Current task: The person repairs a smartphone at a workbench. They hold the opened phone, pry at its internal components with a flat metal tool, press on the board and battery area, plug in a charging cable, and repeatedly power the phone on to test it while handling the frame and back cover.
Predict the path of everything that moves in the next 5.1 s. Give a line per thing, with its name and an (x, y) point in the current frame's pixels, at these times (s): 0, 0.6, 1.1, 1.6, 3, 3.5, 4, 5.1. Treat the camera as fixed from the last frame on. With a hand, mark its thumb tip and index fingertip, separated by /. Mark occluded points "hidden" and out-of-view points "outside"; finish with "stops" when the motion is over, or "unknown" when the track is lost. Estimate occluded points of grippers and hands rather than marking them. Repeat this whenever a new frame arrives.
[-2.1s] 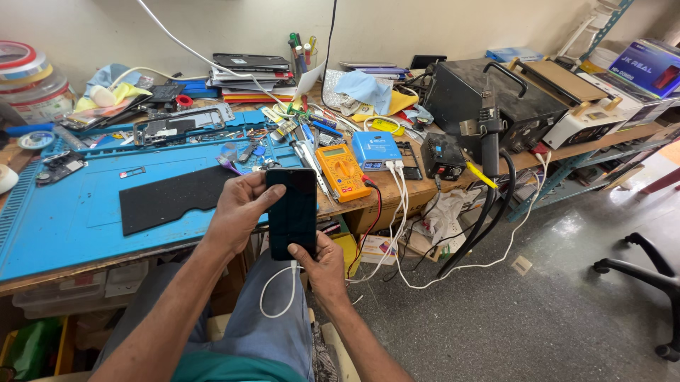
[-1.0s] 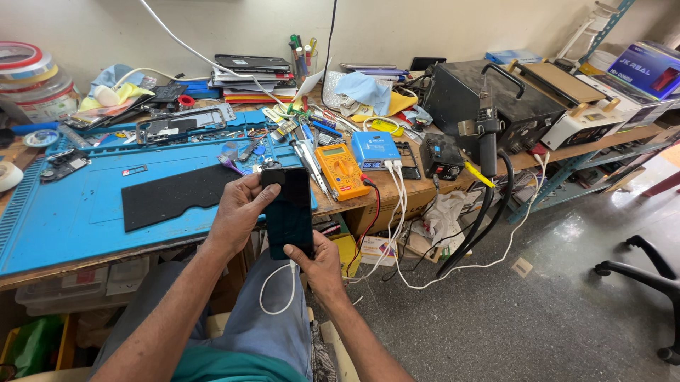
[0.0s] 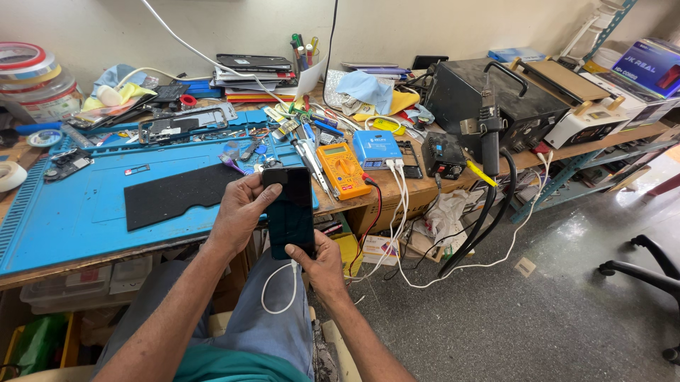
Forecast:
black smartphone with open back: (289, 213) (290, 213) (290, 213) (288, 215) (289, 214) (288, 213) (287, 214) (260, 305)
white charging cable: (277, 311) (278, 311) (279, 310) (273, 314) (276, 312) (276, 312) (276, 312) (288, 234)
left hand: (278, 189)/(283, 184) (277, 190)/(282, 187) (279, 188)/(283, 185) (280, 184)/(280, 186) (278, 189)/(285, 183) (277, 188)/(283, 184) (275, 191)/(282, 185) (247, 337)/(242, 318)
right hand: (285, 249)/(288, 239) (285, 249)/(288, 240) (286, 248)/(289, 240) (285, 249)/(285, 237) (285, 250)/(288, 240) (285, 250)/(287, 239) (285, 250)/(288, 238) (277, 270)/(280, 262)

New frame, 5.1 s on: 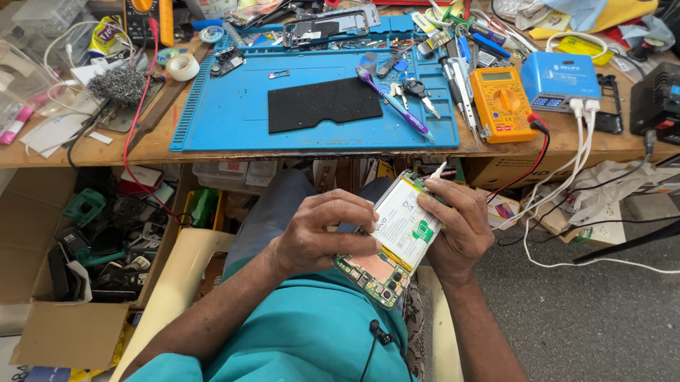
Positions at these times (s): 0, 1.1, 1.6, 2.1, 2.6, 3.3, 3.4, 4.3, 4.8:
black smartphone with open back: (391, 240) (388, 232) (444, 147) (459, 134) (453, 140) (452, 144) (452, 144) (453, 145) (440, 162)
white charging cable: (439, 171) hidden (429, 253) (426, 250) (422, 251) (421, 252) (421, 252) (420, 251) hidden
left hand: (375, 267)/(375, 248) (376, 240)/(383, 226) (448, 127)/(456, 113) (466, 110)/(469, 101) (460, 115)/(461, 100) (460, 116)/(461, 103) (461, 116)/(462, 102) (455, 116)/(457, 104) (431, 155)/(433, 123)
right hand: (410, 207)/(419, 199) (411, 228)/(422, 213) (417, 189)/(420, 183) (429, 179)/(432, 172) (420, 185)/(425, 176) stops

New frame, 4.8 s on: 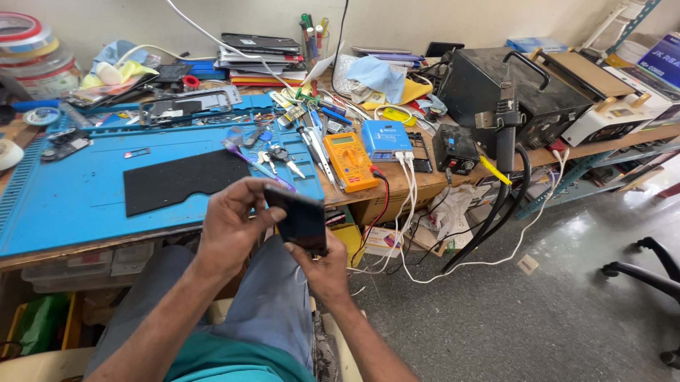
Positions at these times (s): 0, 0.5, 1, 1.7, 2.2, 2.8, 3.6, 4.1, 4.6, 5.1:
black smartphone with open back: (299, 220) (268, 310) (258, 317) (265, 250) (282, 223) (286, 218) (269, 214) (272, 208) (268, 207) (237, 197)
white charging cable: hidden hidden hidden hidden (297, 305) (298, 303) (289, 301) (294, 297) (292, 298) (287, 271)
left hand: (286, 216)/(282, 190) (231, 294)/(233, 293) (220, 326)/(222, 317) (251, 255)/(247, 244) (264, 210)/(264, 204) (271, 201)/(271, 196) (271, 228)/(274, 212) (275, 248)/(280, 231) (275, 249)/(278, 231) (258, 239)/(255, 220)
right hand: (287, 246)/(293, 235) (287, 266)/(295, 256) (290, 269)/(290, 260) (268, 275)/(276, 263) (271, 265)/(275, 252) (273, 264)/(276, 252) (281, 251)/(287, 236) (287, 248)/(293, 233) (288, 248)/(292, 234) (272, 256)/(271, 260)

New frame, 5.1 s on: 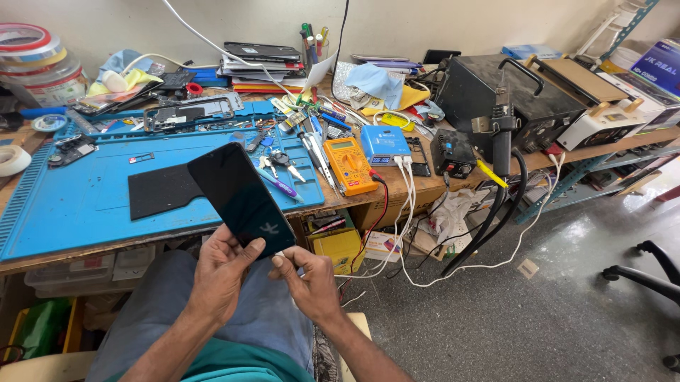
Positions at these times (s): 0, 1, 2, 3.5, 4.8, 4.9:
black smartphone with open back: (240, 199) (232, 219) (233, 210) (219, 207) (151, 175) (136, 162)
white charging cable: (289, 272) (281, 322) (293, 329) (271, 267) hidden hidden
left hand: (261, 240)/(258, 222) (232, 242)/(240, 236) (247, 244)/(245, 230) (242, 248)/(238, 237) (122, 191)/(157, 191) (84, 171)/(110, 155)
right hand: (274, 257)/(274, 261) (276, 268)/(266, 264) (273, 268)/(267, 271) (269, 268)/(263, 267) (187, 200)/(167, 174) (170, 171)/(158, 144)

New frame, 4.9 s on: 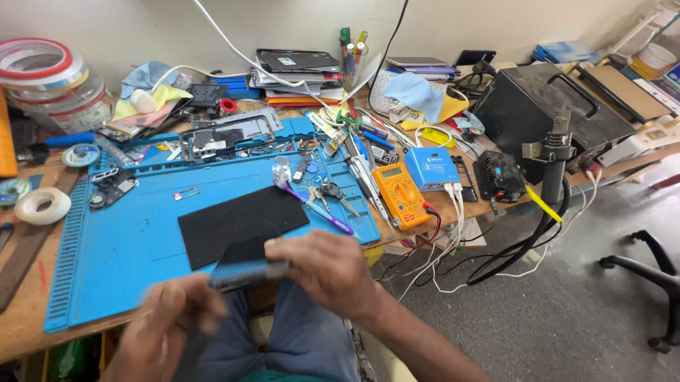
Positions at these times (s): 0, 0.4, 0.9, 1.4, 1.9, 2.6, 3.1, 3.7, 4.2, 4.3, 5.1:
black smartphone with open back: (249, 267) (209, 173) (208, 161) (207, 170) (206, 186) stops
long flat metal tweezers: (361, 183) (361, 183) (387, 185) (423, 188) (349, 197) (344, 190) (342, 187) (341, 198) (340, 189) stops
left hand: (202, 288)/(216, 256) (210, 192)/(196, 169) (203, 168)/(202, 155) (215, 179)/(207, 161) (221, 191)/(209, 177) stops
right hand: (282, 270)/(273, 248) (245, 177)/(246, 160) (374, 212)/(371, 188) (360, 215)/(372, 180) (256, 186)/(275, 164) (247, 184)/(265, 163) (258, 174)/(278, 161) (249, 181)/(269, 165) (253, 177)/(273, 166) stops

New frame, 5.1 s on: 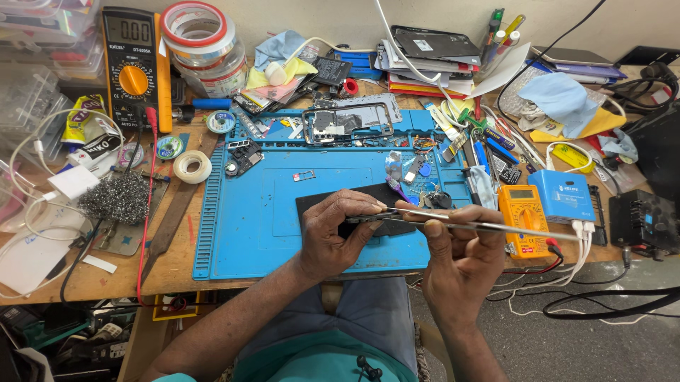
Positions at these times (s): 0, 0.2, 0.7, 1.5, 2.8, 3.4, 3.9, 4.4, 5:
long flat metal tweezers: (487, 226) (484, 251) (468, 219) (482, 250) (461, 286) (485, 238) (478, 232) (484, 225) (486, 245)
right hand: (431, 224)/(453, 216) (424, 231)/(449, 225) (428, 221)/(444, 209) (420, 232)/(446, 227) (407, 245)/(432, 244) (428, 231)/(452, 224) (426, 227)/(446, 220) (442, 225)/(457, 215) (427, 238)/(449, 229)

